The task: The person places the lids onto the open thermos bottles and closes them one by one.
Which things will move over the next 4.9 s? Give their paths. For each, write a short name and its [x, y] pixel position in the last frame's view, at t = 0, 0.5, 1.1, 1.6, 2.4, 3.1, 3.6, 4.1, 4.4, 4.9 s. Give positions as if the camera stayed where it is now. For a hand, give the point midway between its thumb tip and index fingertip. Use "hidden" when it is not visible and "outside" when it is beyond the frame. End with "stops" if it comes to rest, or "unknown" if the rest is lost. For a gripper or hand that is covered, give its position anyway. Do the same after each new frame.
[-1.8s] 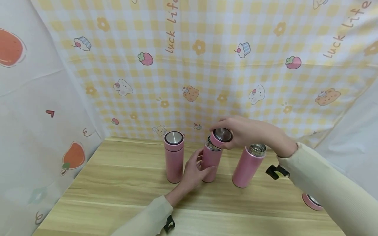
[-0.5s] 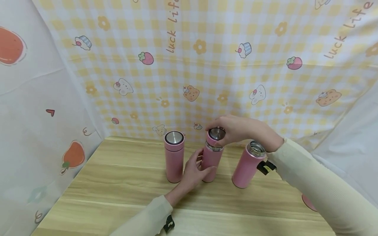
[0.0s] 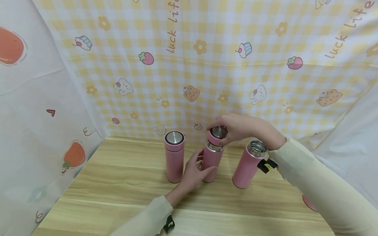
right hand: [211, 137] [212, 139] [209, 140] [208, 142] [210, 145] [211, 144] [211, 143] [210, 144] [208, 139] [211, 141]

